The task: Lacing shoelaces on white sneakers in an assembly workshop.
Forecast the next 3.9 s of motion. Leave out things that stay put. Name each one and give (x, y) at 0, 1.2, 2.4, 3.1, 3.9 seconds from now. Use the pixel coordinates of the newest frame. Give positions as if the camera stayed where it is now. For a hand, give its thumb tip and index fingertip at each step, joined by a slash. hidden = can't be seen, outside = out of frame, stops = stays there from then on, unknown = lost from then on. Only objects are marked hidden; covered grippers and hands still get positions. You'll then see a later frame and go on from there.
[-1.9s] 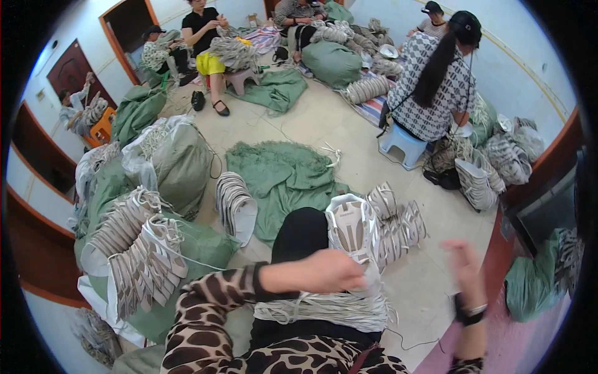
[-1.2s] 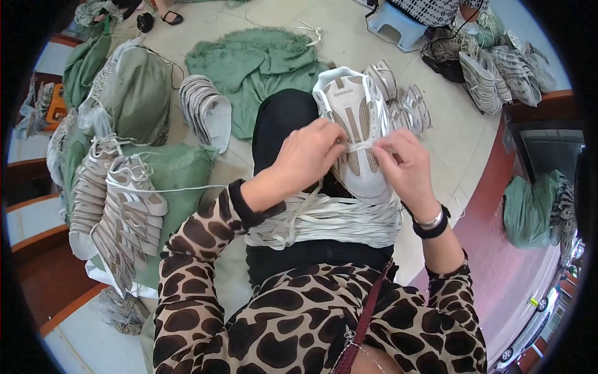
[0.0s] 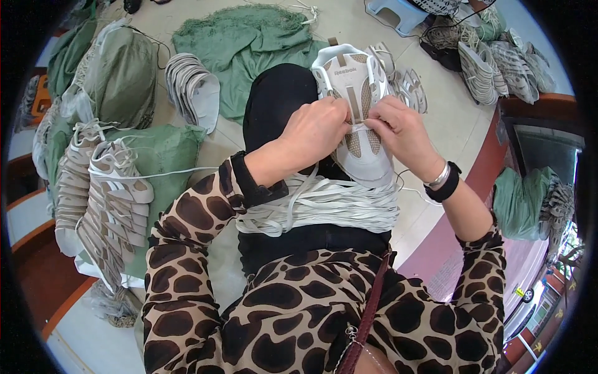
white and beige sneaker upper: (355, 112) (358, 115) (356, 114) (354, 113) (338, 104)
flat white shoelace: (358, 126) (361, 129) (358, 128) (355, 127) (370, 117)
left hand: (346, 129)/(342, 119) (348, 131)/(343, 120) (347, 130)/(343, 119) (344, 130)/(339, 120) (342, 124)/(323, 112)
right hand: (372, 123)/(377, 120) (379, 130)/(382, 125) (373, 126)/(373, 120) (366, 127)/(366, 122) (426, 116)/(422, 106)

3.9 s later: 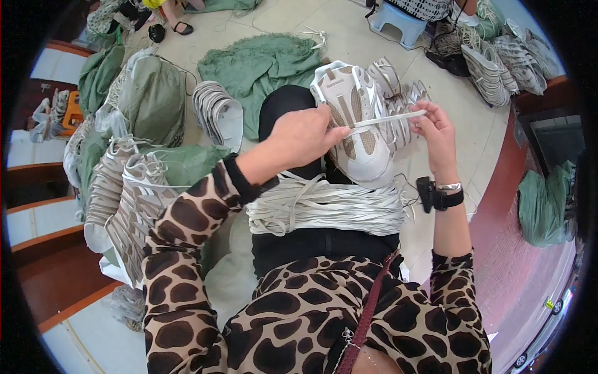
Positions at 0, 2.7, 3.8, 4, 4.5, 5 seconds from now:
white and beige sneaker upper: (351, 122) (358, 125) (367, 125) (368, 124) (366, 125) (362, 123)
flat white shoelace: (366, 124) (355, 128) (352, 130) (352, 131) (355, 130) (360, 129)
left hand: (338, 133)/(322, 124) (114, 199)/(113, 197) (329, 134)/(324, 133) (332, 134)/(326, 133) (336, 136)/(330, 136) (343, 139)/(336, 137)
right hand: (422, 117)/(417, 108) (540, 254)/(546, 239) (378, 123)/(372, 114) (377, 123)/(372, 114) (375, 123)/(374, 117) (376, 128)/(375, 118)

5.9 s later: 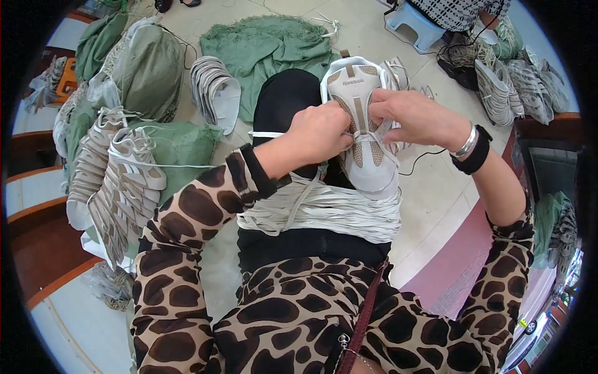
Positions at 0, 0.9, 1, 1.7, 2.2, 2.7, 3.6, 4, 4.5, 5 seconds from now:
white and beige sneaker upper: (363, 126) (363, 124) (363, 123) (355, 117) (355, 117) (355, 117) (367, 119) (368, 118) (354, 111) (357, 114)
flat white shoelace: (365, 137) (361, 136) (361, 135) (355, 135) (358, 134) (345, 125) (374, 112) (378, 115) (356, 120) (354, 122)
left hand: (347, 140)/(340, 130) (351, 118)/(346, 120) (351, 115)/(347, 117) (341, 57)/(340, 62) (331, 25)/(335, 26) unknown
right hand: (390, 141)/(385, 123) (377, 122)/(384, 124) (378, 121)/(384, 123) (342, 53)/(336, 62) outside/(336, 6) (335, 12)/(329, 31) outside outside outside outside

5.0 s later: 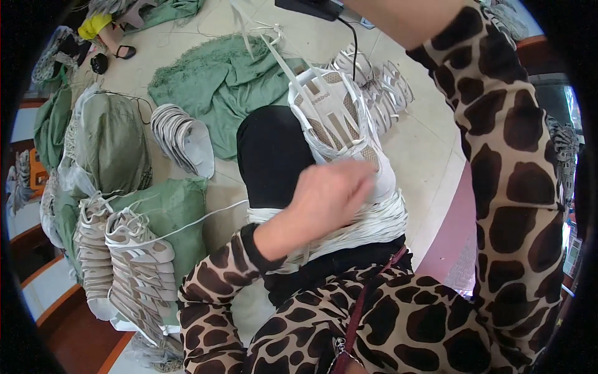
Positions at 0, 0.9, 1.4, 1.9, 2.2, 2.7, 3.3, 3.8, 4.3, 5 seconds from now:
flat white shoelace: (346, 148) (365, 138) (358, 143) (359, 143) (354, 151) (361, 155) (351, 159) (349, 141) stops
left hand: (368, 189)/(372, 171) (360, 183)/(365, 159) (341, 163)/(339, 134) (351, 89)/(367, 108) (305, 71)/(326, 80) (283, 20)/(305, 8) (77, 259)/(77, 249) (218, 133)/(230, 129) (322, 154)/(312, 164) (329, 156)/(320, 166)
right hand: outside outside outside outside (344, 85)/(350, 91) (362, 112)/(346, 114) (567, 138)/(566, 132) (461, 106)/(453, 107) (374, 126)/(378, 127) (374, 124)/(381, 125)

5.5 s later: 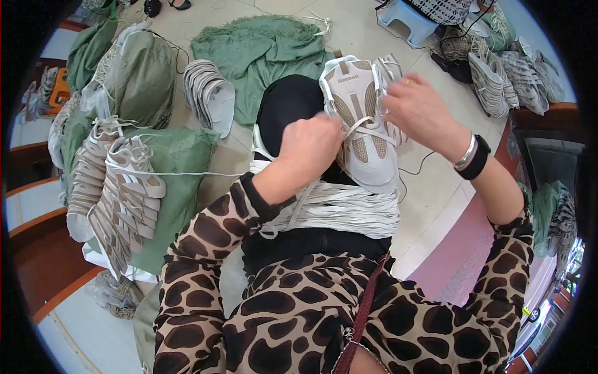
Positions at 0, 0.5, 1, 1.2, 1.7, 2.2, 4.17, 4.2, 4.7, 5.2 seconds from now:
white and beige sneaker upper: (361, 122) (361, 125) (363, 122) (366, 111) (366, 111) (366, 111) (372, 126) (373, 125) (369, 115) (364, 123)
flat white shoelace: (364, 127) (365, 133) (364, 130) (362, 128) (363, 130) (375, 132) (376, 128) (377, 127) (368, 125) (366, 127)
left hand: (338, 139)/(331, 134) (342, 133)/(332, 128) (344, 113)/(339, 115) (337, 51)/(341, 57) (357, 15)/(365, 27) unknown
right hand: (391, 115)/(393, 110) (384, 122)/(394, 122) (370, 94)/(372, 91) (360, 29)/(358, 42) outside outside outside outside outside outside

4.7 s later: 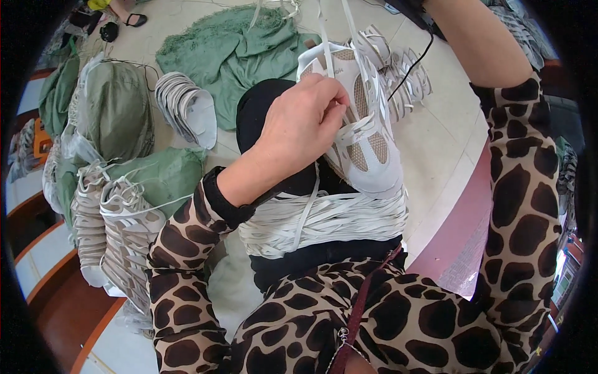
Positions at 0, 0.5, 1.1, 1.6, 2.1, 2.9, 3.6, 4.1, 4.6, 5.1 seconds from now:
flat white shoelace: (358, 128) (357, 127) (361, 99) (363, 89) (360, 101) (354, 130) (354, 132) (340, 133) (354, 119) (353, 123)
left hand: (343, 113)/(337, 108) (333, 132)/(324, 125) (360, 137)/(349, 126) (362, 126)/(358, 120) (359, 147)/(355, 137) (307, 21)/(334, 53) (113, 43)/(141, 13) (79, 210)/(82, 200) (195, 117)/(205, 100) (313, 135)/(310, 141)

